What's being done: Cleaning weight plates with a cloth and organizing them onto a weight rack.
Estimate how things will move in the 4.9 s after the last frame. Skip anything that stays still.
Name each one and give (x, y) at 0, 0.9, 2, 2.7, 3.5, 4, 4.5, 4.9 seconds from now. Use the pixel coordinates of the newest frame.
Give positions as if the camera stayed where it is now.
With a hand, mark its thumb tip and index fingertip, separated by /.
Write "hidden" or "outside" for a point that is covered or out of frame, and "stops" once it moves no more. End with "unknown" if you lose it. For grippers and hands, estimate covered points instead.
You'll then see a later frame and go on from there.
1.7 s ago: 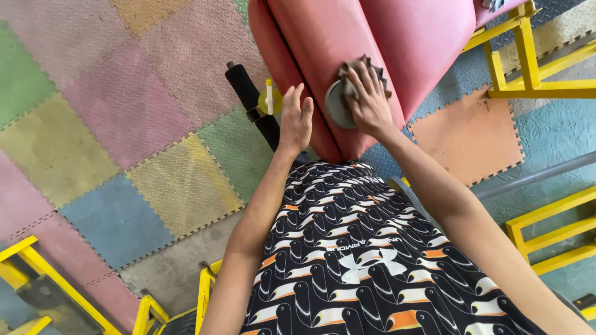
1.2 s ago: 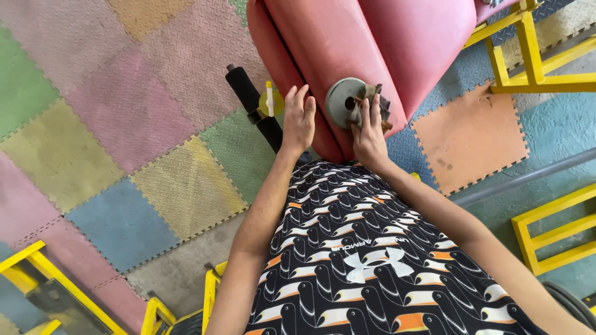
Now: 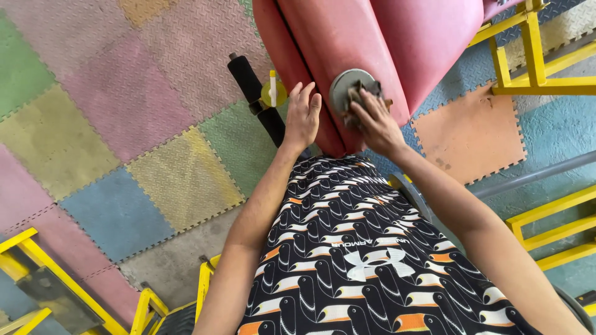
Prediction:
dark patterned cleaning cloth: (365, 99) (366, 113) (362, 89) (385, 110) (350, 86) (349, 95) (363, 76) (359, 66)
left hand: (318, 96)/(311, 84) (323, 101)/(315, 88) (331, 105)/(325, 86) (341, 110)/(351, 97) (317, 90)/(347, 85) (299, 88)/(342, 85) (301, 86)/(343, 84) (304, 87)/(341, 85)
right hand: (357, 124)/(349, 106) (352, 96)/(355, 107) (344, 120)/(342, 94) (385, 118)/(386, 102) (339, 112)/(337, 85) (334, 117)/(328, 95) (353, 89)/(359, 65) (344, 73)/(344, 53)

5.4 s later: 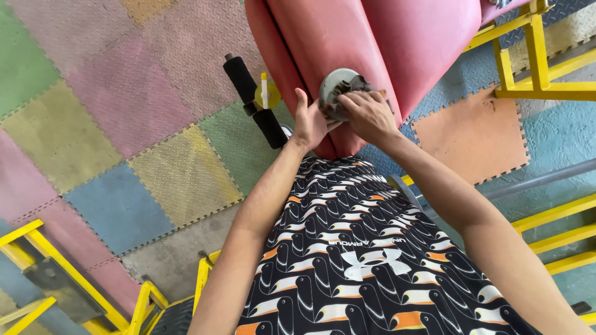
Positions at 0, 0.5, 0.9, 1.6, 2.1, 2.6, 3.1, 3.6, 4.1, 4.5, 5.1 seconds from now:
dark patterned cleaning cloth: (356, 91) (354, 95) (320, 89) (360, 96) (373, 72) (401, 72) stops
smooth gray weight plate: (341, 93) (337, 96) (335, 96) (347, 96) (348, 109) (353, 144) (382, 224) outside outside outside outside
left hand: (294, 90)/(338, 91) (294, 93)/(335, 90) (290, 93)/(329, 88) (323, 93)/(338, 93) (334, 116)/(328, 104) (335, 143)/(340, 126) (353, 196)/(366, 182) (380, 293)/(394, 286) outside outside outside
right hand: (348, 111)/(341, 97) (349, 77)/(347, 76) (317, 88)/(315, 69) (363, 109)/(360, 90) (379, 94)/(396, 65) (384, 136)/(367, 131) (382, 209)/(380, 201) (386, 311)/(388, 308) outside outside outside

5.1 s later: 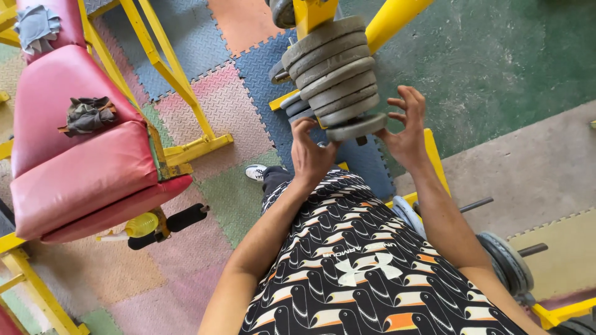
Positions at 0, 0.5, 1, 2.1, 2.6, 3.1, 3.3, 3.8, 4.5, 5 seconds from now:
left hand: (339, 137)/(311, 123) (339, 137)/(306, 108) (270, 137)/(238, 103) (129, 82)/(104, 57) outside outside outside outside outside outside
right hand: (371, 126)/(399, 88) (361, 126)/(367, 107) (308, 123)/(312, 114) (187, 54)/(187, 49) outside outside outside outside outside outside

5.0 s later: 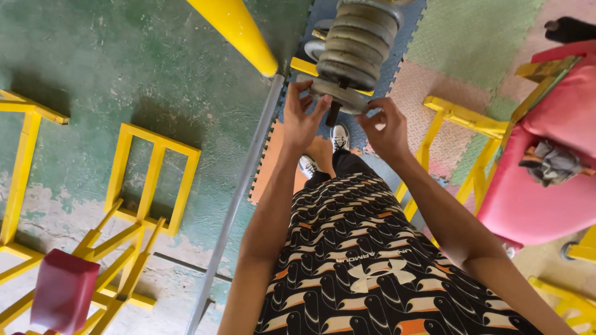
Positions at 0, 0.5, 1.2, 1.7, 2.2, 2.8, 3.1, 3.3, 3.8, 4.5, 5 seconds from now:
small gray weight plate: (339, 96) (335, 138) (430, 135) (421, 122) (383, 118) (376, 114) stops
small gray weight plate: (346, 74) (346, 74) (346, 74) (346, 74) (346, 74) (346, 74) (346, 74) (346, 74) (346, 74) (352, 78) (334, 130)
left hand: (329, 96)/(311, 84) (320, 139)/(307, 131) (412, 129)/(404, 118) (409, 127)/(397, 116) (386, 124)/(383, 121) (386, 121)/(383, 118) (404, 107)/(402, 101) (420, 100)/(417, 91) (407, 103)/(407, 86) (329, 81)/(320, 64) (316, 130)/(305, 120)
right hand: (360, 118)/(370, 107) (350, 148)/(356, 143) (450, 138)/(457, 139) (424, 124)/(427, 128) (386, 122)/(388, 126) (386, 130)/(386, 124) (402, 114)/(398, 112) (410, 102)/(404, 98) (405, 96)/(400, 82) (376, 96)/(384, 83) (356, 143)/(357, 127)

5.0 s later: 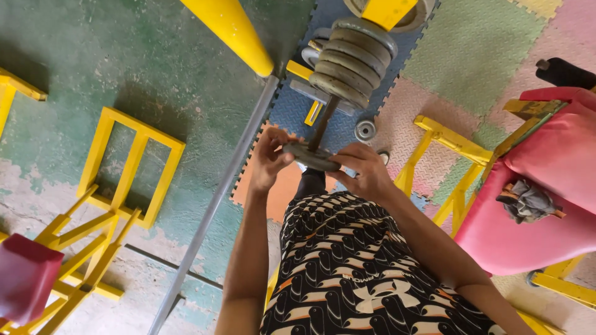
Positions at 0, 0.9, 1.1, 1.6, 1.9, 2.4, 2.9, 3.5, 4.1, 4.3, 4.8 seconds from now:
small gray weight plate: (311, 156) (396, 134) (382, 129) (369, 132) stops
small gray weight plate: (339, 90) (339, 90) (339, 90) (339, 90) (339, 90) (339, 90) (339, 90) (339, 90) (333, 107) (320, 128) (317, 165)
left hand: (293, 155)/(284, 143) (371, 147)/(367, 143) (368, 142)/(364, 139) (358, 141)/(355, 141) (361, 140)/(358, 139) (379, 127)/(378, 122) (410, 132)/(411, 118) (315, 88)/(310, 64) (309, 106)/(305, 92) (302, 123)/(298, 113) (299, 153)/(300, 154)
right hand: (330, 173)/(333, 157) (401, 137)/(403, 139) (385, 135)/(389, 135) (373, 135)/(374, 134) (377, 140)/(379, 133) (390, 130)/(384, 126) (395, 123)/(387, 113) (370, 116)/(375, 102) (351, 126)/(360, 112) (337, 147)/(343, 133) (332, 173)/(338, 166)

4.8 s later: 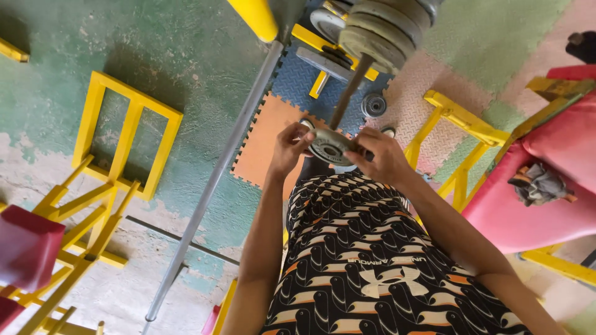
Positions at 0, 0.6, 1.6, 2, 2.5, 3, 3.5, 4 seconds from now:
small gray weight plate: (332, 147) (404, 128) (377, 109) (373, 109) stops
left hand: (313, 134)/(312, 134) (395, 124)/(384, 117) (375, 120)/(371, 118) (383, 117)/(380, 113) (372, 119)/(369, 117) (395, 98)/(393, 92) (431, 105)/(440, 90) (360, 57)/(346, 27)
right hand: (347, 156)/(354, 149) (416, 131)/(414, 133) (385, 108)/(386, 107) (380, 116)/(379, 108) (383, 117)/(389, 108) (398, 107)/(395, 101) (414, 100)/(409, 84) (398, 93)/(402, 68)

